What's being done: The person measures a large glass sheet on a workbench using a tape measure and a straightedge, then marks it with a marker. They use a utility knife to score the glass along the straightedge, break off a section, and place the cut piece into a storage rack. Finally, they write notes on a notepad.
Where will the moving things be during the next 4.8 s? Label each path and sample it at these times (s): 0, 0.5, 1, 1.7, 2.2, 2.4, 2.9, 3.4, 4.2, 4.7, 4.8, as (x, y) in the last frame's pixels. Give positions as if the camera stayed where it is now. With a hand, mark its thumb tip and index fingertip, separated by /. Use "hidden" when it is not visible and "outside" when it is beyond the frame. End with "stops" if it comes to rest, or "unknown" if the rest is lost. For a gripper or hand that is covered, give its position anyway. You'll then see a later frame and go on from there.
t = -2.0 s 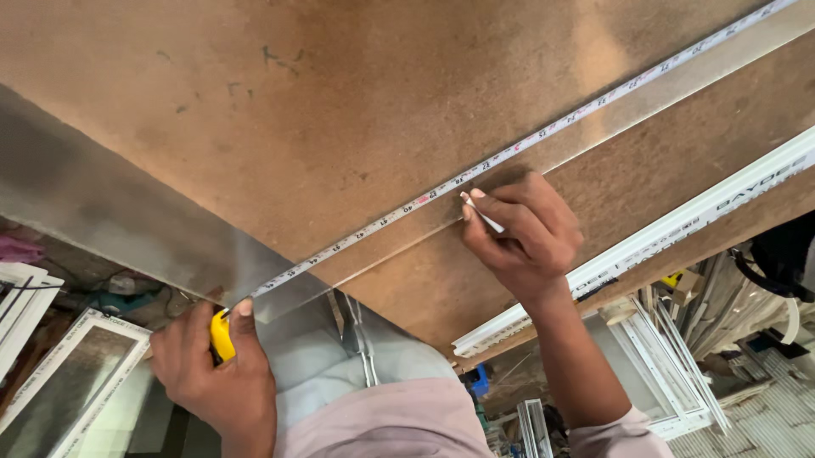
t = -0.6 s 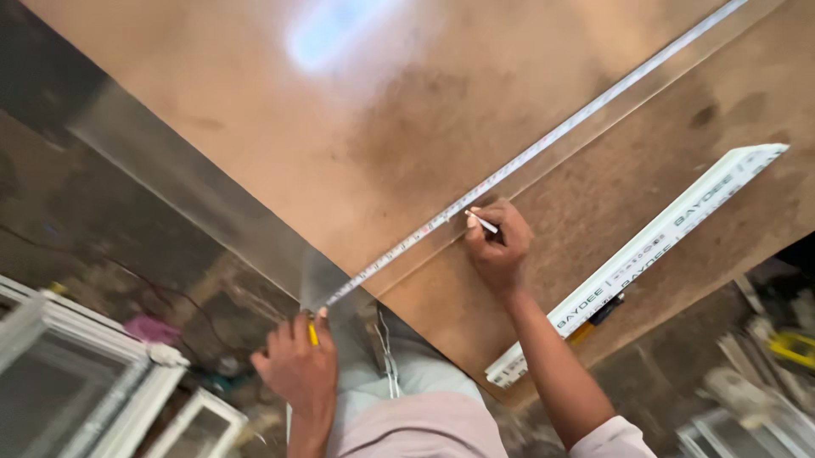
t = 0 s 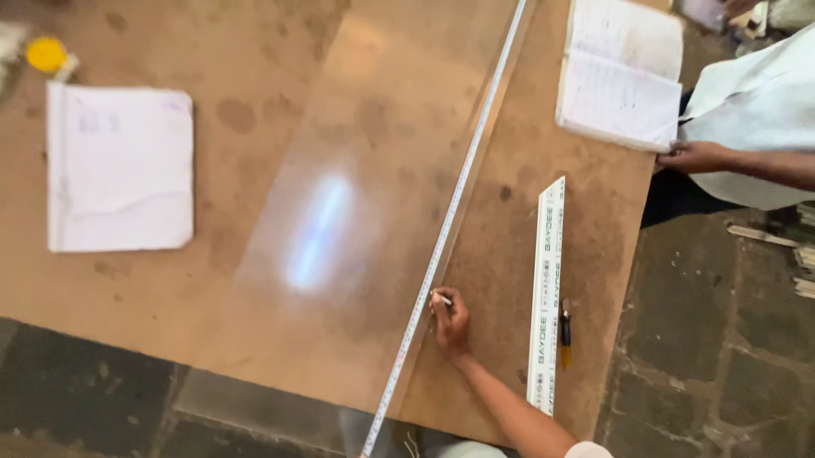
yellow tape measure: hidden hidden hidden (225, 431) (205, 446) (210, 451) (216, 457) outside outside outside outside
small white marker: (443, 299) (434, 295) (433, 294) (440, 294) (451, 299) (416, 295) (287, 295) stops
left hand: (365, 422)/(365, 425) (350, 397)/(353, 402) (291, 400)/(297, 405) (242, 404)/(242, 411) (219, 423)/(208, 431) (224, 424)/(210, 429) (230, 433)/(221, 436) (234, 437)/(225, 440) (253, 444)/(242, 447) (238, 437)/(227, 438) (238, 440)/(227, 441)
right hand: (436, 296)/(434, 296) (427, 295)/(427, 293) (427, 293)/(429, 292) (433, 291)/(435, 289) (444, 294)/(446, 293) (410, 291)/(414, 288) (282, 292)/(279, 289) stops

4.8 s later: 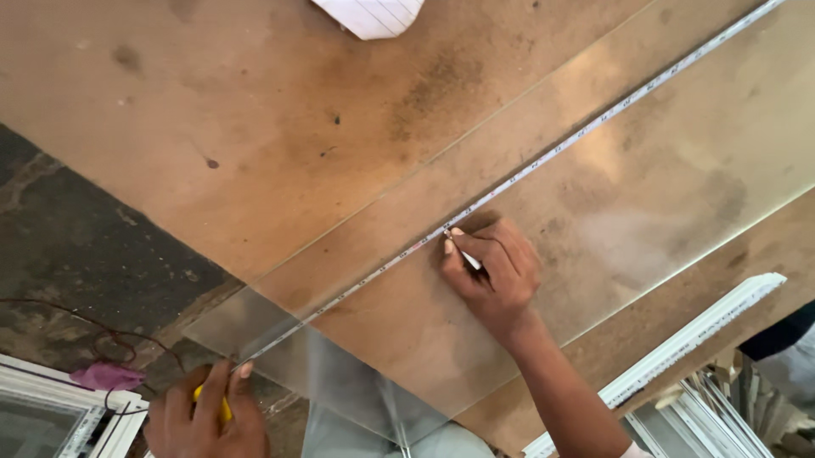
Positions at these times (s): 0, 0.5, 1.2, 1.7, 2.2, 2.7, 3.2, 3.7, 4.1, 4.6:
yellow tape measure: (214, 402) (211, 408) (209, 407) (208, 402) (211, 405) (217, 402) (230, 406) (222, 399) (237, 417) (352, 431)
small white marker: (466, 254) (466, 260) (471, 258) (466, 252) (513, 252) (509, 243) (516, 234) (511, 229) (543, 245) (607, 393)
left hand: (241, 367)/(223, 363) (237, 375)/(224, 376) (234, 375)/(223, 374) (232, 372)/(221, 369) (236, 371)/(223, 368) (244, 367)/(229, 363) (252, 367)/(234, 367) (242, 360)/(229, 362) (250, 394)/(237, 387) (376, 425)/(361, 410)
right hand: (451, 238)/(460, 240) (451, 237)/(460, 242) (456, 238)/(466, 239) (451, 232)/(459, 235) (500, 234)/(506, 238) (496, 231)/(501, 231) (502, 225)/(508, 224) (497, 218)/(501, 217) (533, 244)/(528, 235) (603, 383)/(597, 382)

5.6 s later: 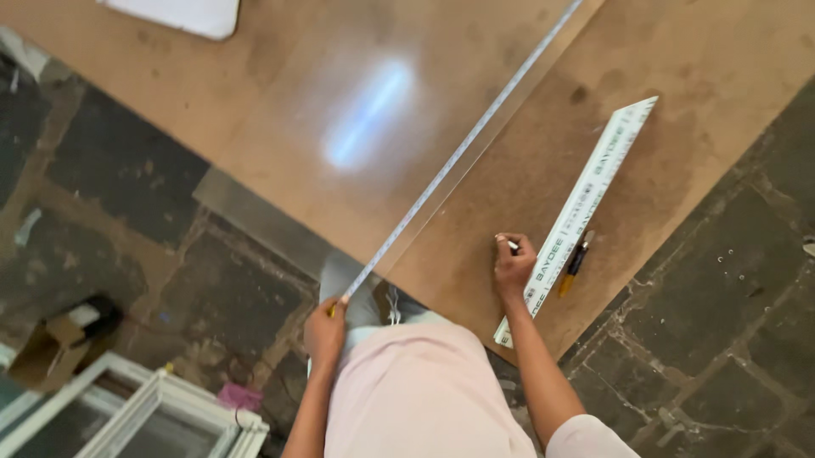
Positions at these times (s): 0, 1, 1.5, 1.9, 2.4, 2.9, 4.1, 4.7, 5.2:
yellow tape measure: (331, 309) (335, 314) (328, 311) (312, 294) (315, 299) (298, 286) (218, 231) (217, 227) (268, 240)
small white marker: (509, 243) (512, 245) (514, 245) (507, 196) (530, 32) (508, 4) outside outside (445, 93)
left hand: (342, 299)/(338, 298) (343, 300)/(336, 298) (336, 297)/(330, 295) (321, 283)/(315, 283) (324, 287)/(317, 284) (306, 274)/(301, 272) (232, 219)/(220, 223) (230, 219)/(218, 222) (287, 229)/(289, 233)
right hand: (502, 235)/(501, 237) (501, 237)/(501, 240) (502, 237)/(502, 240) (494, 187)/(491, 183) (505, 46)/(534, 10) (483, 23)/outside outside outside (421, 97)/(445, 75)

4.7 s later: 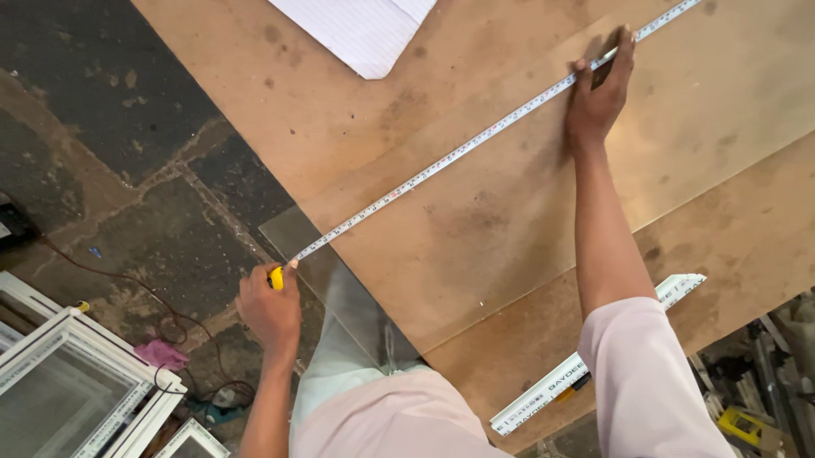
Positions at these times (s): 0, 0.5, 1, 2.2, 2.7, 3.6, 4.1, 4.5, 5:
yellow tape measure: (276, 277) (335, 313) (360, 348) (319, 167) (316, 100) stops
small white marker: (610, 53) (565, 234) (550, 350) (563, 317) stops
white BAYDEE straightedge: (570, 371) (570, 371) (570, 371) (570, 371) (593, 369) (415, 281) (428, 267) (420, 264) (419, 255)
black and yellow glass cutter: (576, 385) (576, 385) (576, 385) (576, 385) (576, 385) (576, 385) (574, 378) (524, 357) (493, 361)
left hand: (292, 269)/(276, 269) (359, 307)/(354, 305) (375, 333)/(375, 345) (336, 175)/(334, 155) (342, 188)/(342, 150) (446, 325)/(425, 268) (453, 315)/(432, 246) (452, 313)/(422, 246) (455, 312)/(423, 245)
right hand: (583, 62)/(626, 28) (550, 238)/(572, 218) (524, 343)/(561, 336) (446, 420)/(477, 421) (534, 401)/(569, 421) (496, 367)/(518, 350) (580, 374)/(586, 366) (523, 358)/(528, 340) (474, 364)/(495, 352)

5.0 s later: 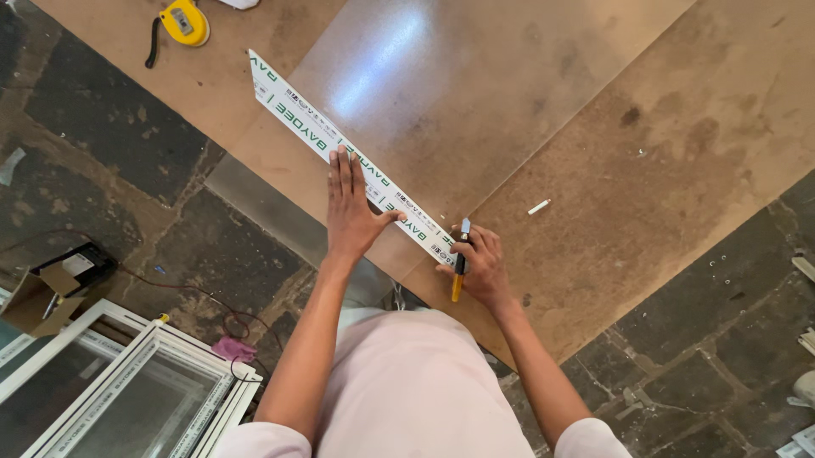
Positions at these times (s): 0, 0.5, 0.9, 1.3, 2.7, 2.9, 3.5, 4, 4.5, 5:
white BAYDEE straightedge: (362, 172) (359, 167) (356, 165) (355, 161) (349, 156) stops
black and yellow glass cutter: (460, 262) (456, 263) (457, 264) (455, 263) (458, 260) (458, 260) (458, 261) (457, 261) (464, 259) (400, 136)
right hand: (437, 267)/(454, 249) (445, 263)/(452, 249) (444, 261)/(453, 249) (444, 261)/(452, 248) (446, 260)/(453, 246) (447, 260)/(453, 245) (445, 261)/(452, 246) (446, 261)/(452, 247) (443, 256)/(454, 234) (382, 131)/(374, 123)

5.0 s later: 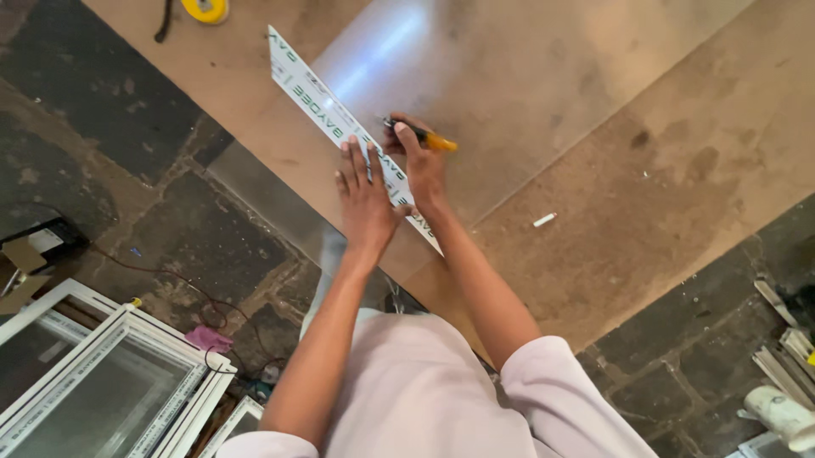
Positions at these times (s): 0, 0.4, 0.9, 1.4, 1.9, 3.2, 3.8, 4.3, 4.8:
black and yellow glass cutter: (420, 135) (389, 138) (380, 127) (455, 184) (481, 255) (482, 252) (435, 197) (334, 92) (332, 93)
left hand: (414, 211)/(367, 143) (413, 209)/(366, 144) (415, 212)/(365, 145) (419, 211)/(367, 142) (420, 211)/(368, 141) (420, 212)/(367, 142) (415, 208)/(363, 144) (400, 196)/(365, 146) (393, 189)/(364, 144)
right hand: (403, 128)/(394, 119) (380, 143)/(374, 121) (366, 128)/(360, 108) (448, 184)/(443, 164) (474, 254)/(471, 234) (474, 250)/(470, 232) (425, 196)/(421, 174) (321, 93)/(319, 74) (317, 92)/(313, 71)

